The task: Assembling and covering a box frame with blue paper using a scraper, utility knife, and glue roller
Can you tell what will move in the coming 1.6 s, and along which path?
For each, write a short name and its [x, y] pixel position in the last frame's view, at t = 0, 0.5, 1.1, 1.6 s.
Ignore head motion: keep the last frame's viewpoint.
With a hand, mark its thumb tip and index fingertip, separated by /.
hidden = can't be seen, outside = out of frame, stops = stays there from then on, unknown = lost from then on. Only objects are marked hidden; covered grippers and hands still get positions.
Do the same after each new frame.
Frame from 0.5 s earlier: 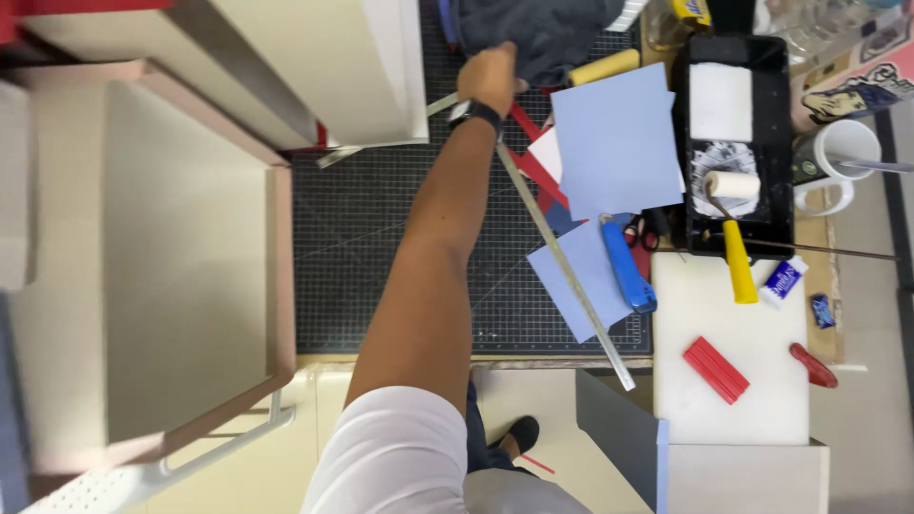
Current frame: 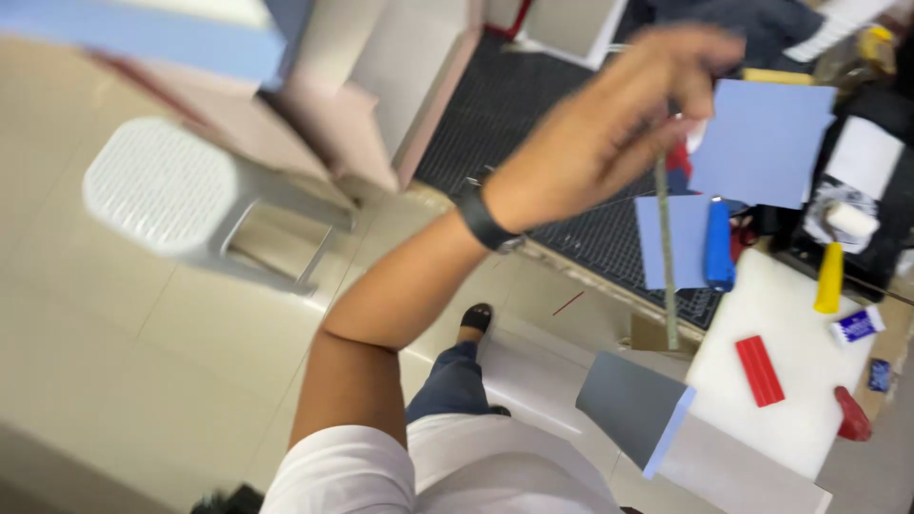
light blue paper sheet: hidden hidden [459, 463] [514, 415]
left hand: [671, 117]/[689, 122] [386, 223]/[353, 190] outside [598, 422]/[650, 404]

